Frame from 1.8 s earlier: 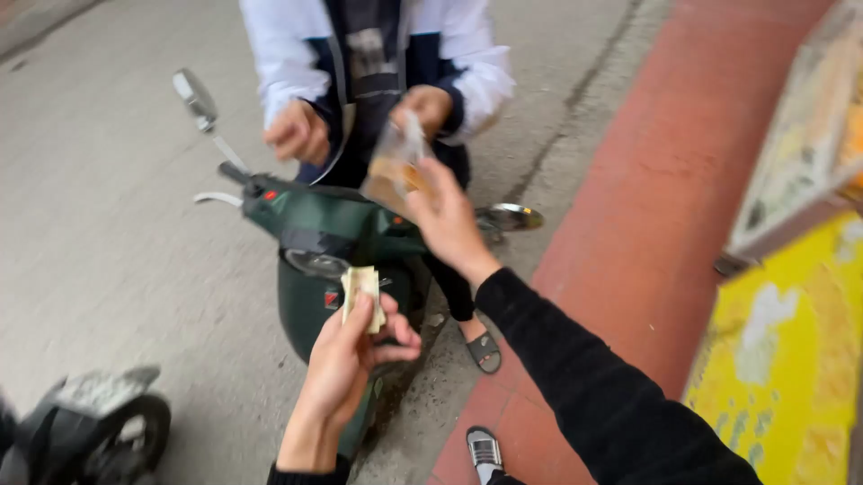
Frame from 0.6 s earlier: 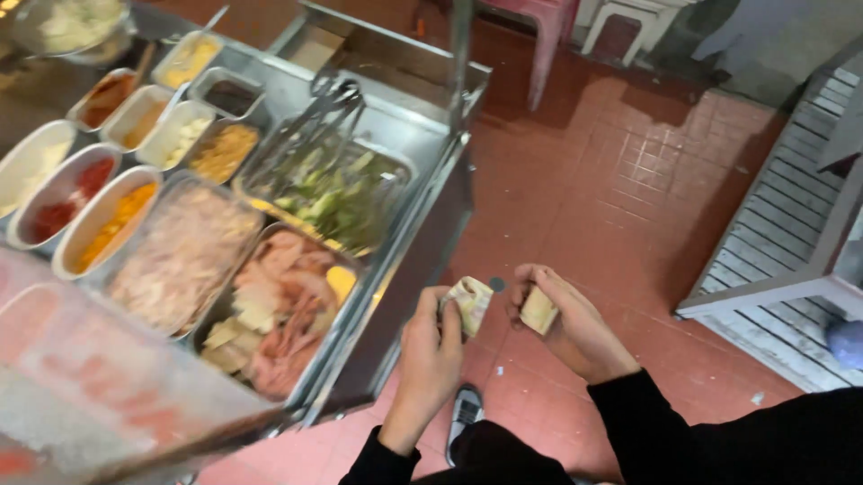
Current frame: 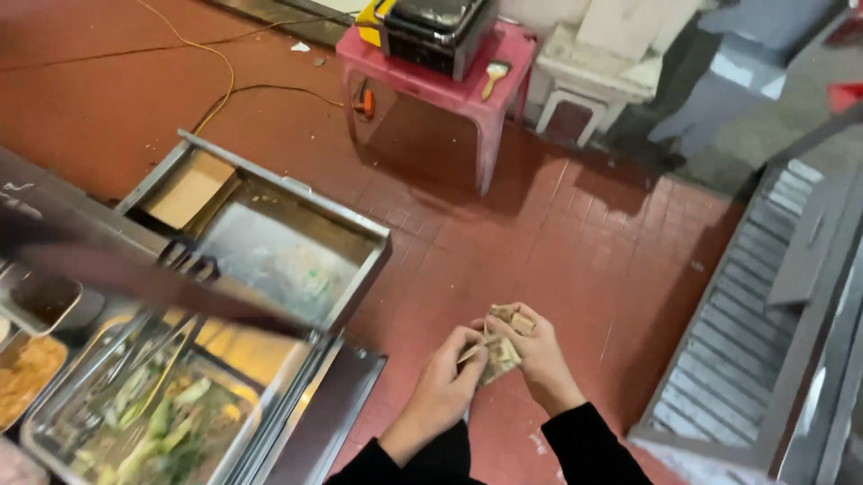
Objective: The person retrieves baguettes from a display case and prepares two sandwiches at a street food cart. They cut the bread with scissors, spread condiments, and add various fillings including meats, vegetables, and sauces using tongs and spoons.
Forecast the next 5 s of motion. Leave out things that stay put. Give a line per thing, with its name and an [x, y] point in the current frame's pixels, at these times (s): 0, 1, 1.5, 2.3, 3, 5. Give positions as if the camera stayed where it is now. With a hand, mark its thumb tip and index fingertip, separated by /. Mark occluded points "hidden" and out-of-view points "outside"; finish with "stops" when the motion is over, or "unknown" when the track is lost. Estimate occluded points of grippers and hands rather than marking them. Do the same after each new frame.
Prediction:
folded banknotes: [502, 345] [332, 124] outside outside outside hidden
left hand: [484, 351]/[484, 353] [322, 126]/[314, 129] outside outside outside outside
right hand: [488, 321]/[494, 320] [343, 118]/[340, 129] outside/[183, 8] outside outside outside

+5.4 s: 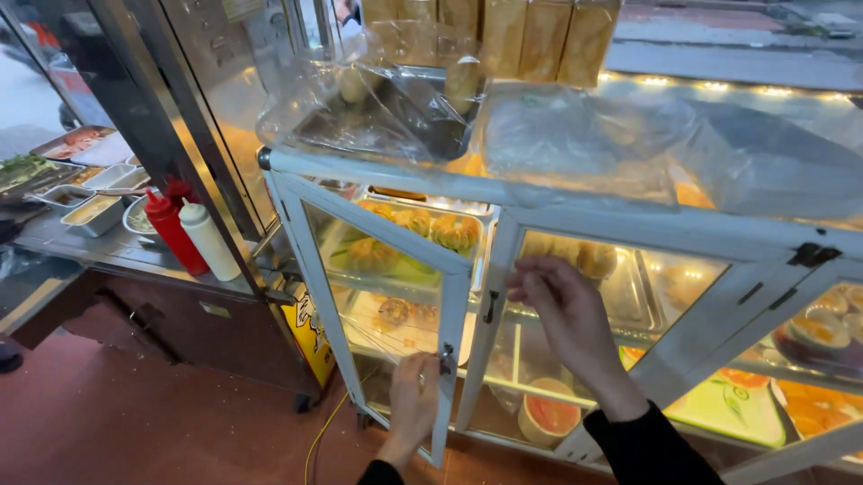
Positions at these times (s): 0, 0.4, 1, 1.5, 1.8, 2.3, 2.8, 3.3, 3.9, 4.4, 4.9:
glass display case door: [378, 317] [385, 275] [385, 275] [385, 275] [385, 275] [385, 275] [385, 275] [385, 275] hidden hidden hidden
clear plastic cover sheet: [378, 115] [381, 99] [384, 94] [379, 93] [375, 95] [373, 92] [373, 92] hidden hidden hidden hidden
long baguette: [353, 84] [353, 84] [397, 51] [397, 231] [461, 272] [522, 297] [374, 337] [62, 413] outside outside outside
short baguette: [462, 84] [462, 84] [462, 84] [462, 84] [462, 84] [447, 79] [264, 281] [64, 459] outside outside outside
left hand: [432, 359]/[438, 354] [370, 135]/[370, 119] [402, 124]/[404, 69] [357, 243]/[364, 205] [397, 117]/[407, 99] [437, 90]/[437, 70] [267, 318]/[224, 270] [88, 469]/[31, 466] outside outside outside
right hand: [527, 278]/[515, 266] [402, 152]/[416, 127] [406, 143]/[415, 141] [397, 217]/[397, 205] [483, 266]/[471, 255] [551, 296]/[518, 300] [393, 306]/[349, 349] [86, 377]/[43, 434] outside [7, 218]/outside outside

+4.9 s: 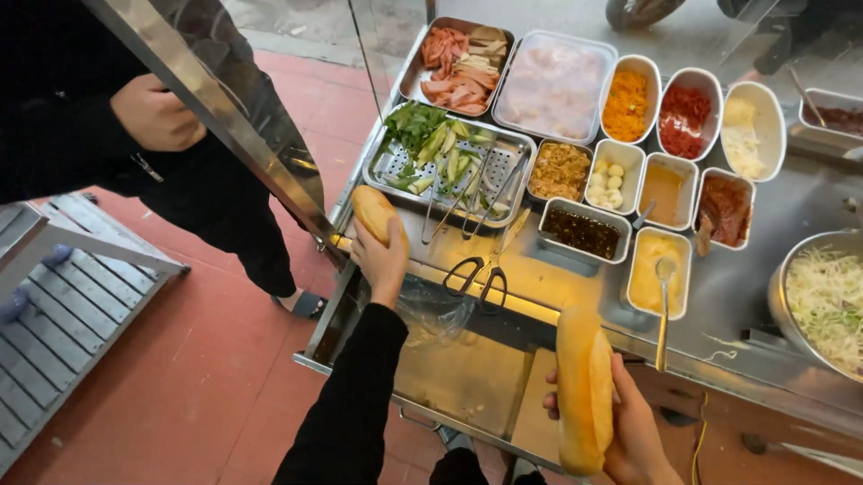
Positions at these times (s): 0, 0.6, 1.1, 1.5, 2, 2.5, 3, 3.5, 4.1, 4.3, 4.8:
long baguette: [584, 391] [568, 359] [610, 372] [630, 373] [600, 304] [504, 141] [579, 168] [610, 225] [624, 181] [624, 179] [600, 187]
steel drawer: [452, 370] [444, 363] [444, 349] [464, 311] [463, 298] stops
black-handled scissors: [483, 273] [483, 273] [483, 273] [483, 273] [490, 273] [478, 268] [479, 275] [470, 300] [551, 317] [551, 314] [544, 300]
left hand: [389, 222]/[354, 220] [413, 426]/[392, 423] [430, 396]/[426, 391] [457, 322]/[452, 317] [472, 293]/[470, 278] [494, 297]/[483, 260] [457, 309]/[468, 262] [462, 337]/[453, 298] [558, 337]/[564, 318] [558, 332]/[566, 315] [552, 314]/[554, 307]
right hand: [617, 354]/[559, 358] [596, 323]/[545, 330] [652, 343]/[592, 338] [676, 345]/[611, 335] [634, 268]/[578, 275] [515, 86]/[486, 117] [601, 124]/[558, 145] [643, 192]/[595, 198] [677, 157]/[615, 154] [676, 156]/[612, 156] [646, 166]/[585, 176]

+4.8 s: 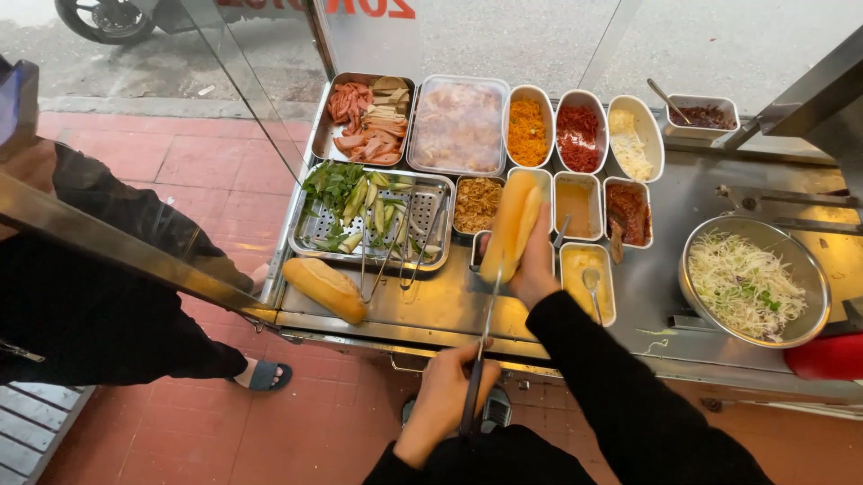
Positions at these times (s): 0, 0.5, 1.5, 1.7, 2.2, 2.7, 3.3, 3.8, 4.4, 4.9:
long baguette: [512, 226] [520, 241] [530, 285] [531, 289] [515, 317] [534, 355] [529, 333] [520, 336] [638, 357] [705, 382]
black-handled scissors: [481, 350] [502, 314] [520, 344] [517, 351] [471, 395] [434, 328] [447, 320] stops
long metal spoon: [595, 294] [595, 294] [595, 294] [595, 294] [595, 294] [595, 294] [595, 294] [595, 294] [611, 308] [625, 320]
left hand: [491, 364]/[493, 353] [506, 322]/[488, 343] [530, 349]/[513, 371] [529, 353]/[503, 377] [494, 403]/[488, 431] [430, 365]/[426, 333] [521, 382]/[519, 297] [504, 333]/[503, 292] [600, 341]/[592, 305] [624, 365]/[623, 339]
right hand: [547, 201]/[497, 219] [556, 223]/[505, 244] [569, 238]/[522, 246] [570, 246]/[522, 250] [535, 279]/[508, 276] [540, 295]/[521, 311] [510, 342]/[554, 282] [541, 370]/[570, 295] [664, 362]/[648, 324] [739, 375]/[713, 327]

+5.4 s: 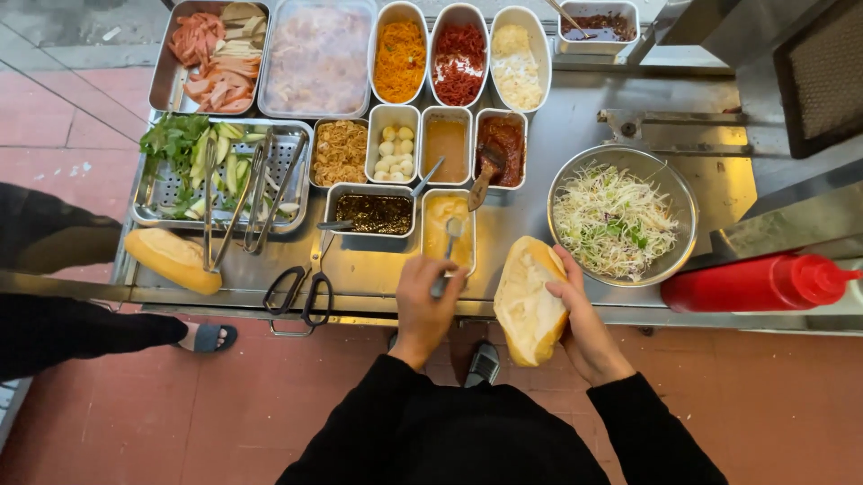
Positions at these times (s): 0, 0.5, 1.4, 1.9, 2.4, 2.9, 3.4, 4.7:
long baguette: [530, 300] [520, 292] [504, 276] [525, 250] [521, 266] [506, 253] [541, 292] [576, 238]
long metal spoon: [446, 256] [459, 267] [486, 266] [454, 294] [441, 272] stops
metal tongs: [274, 193] [274, 193] [274, 193] [274, 193] [274, 193] [277, 180] [256, 179] [274, 190]
left hand: [466, 271]/[460, 271] [457, 300]/[463, 294] [476, 310]/[485, 303] [433, 341]/[448, 323] [413, 315]/[385, 279] [288, 214]/[260, 191] [259, 218]/[237, 194] [285, 220]/[254, 207]
right hand: [551, 287]/[559, 248] [539, 275]/[550, 244] [527, 252]/[535, 223] [552, 233]/[556, 201] [551, 253]/[550, 218] [536, 247]/[530, 209] [572, 295]/[576, 261] [607, 228]/[597, 193]

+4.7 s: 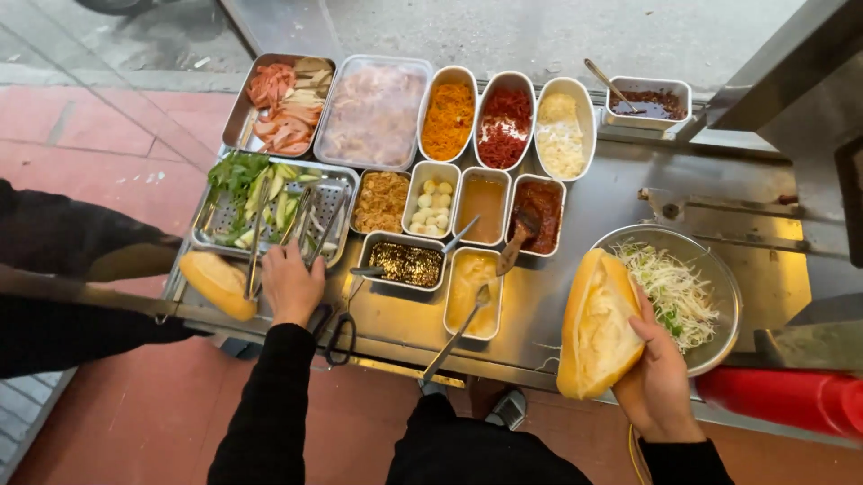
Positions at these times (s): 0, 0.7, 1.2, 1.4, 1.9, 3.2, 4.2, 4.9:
long baguette: [599, 323] [580, 287] [574, 289] [571, 286] [562, 279] [557, 263] [532, 222] [549, 238]
small metal spoon: [461, 234] [468, 213] [470, 213] [470, 212] [472, 224] [457, 236] [457, 207] [501, 293]
left hand: [319, 257]/[293, 242] [465, 232]/[472, 210] [462, 224]/[469, 217] [460, 225]/[469, 217] [457, 242]/[468, 233] [439, 235]/[453, 234] [416, 207]/[437, 209] [473, 326]/[494, 308]
right hand: [632, 320]/[626, 278] [613, 276]/[623, 249] [606, 274]/[613, 252] [602, 270]/[608, 247] [591, 260]/[599, 239] [582, 241]/[589, 221] [547, 193]/[568, 184] [569, 224]/[574, 198]

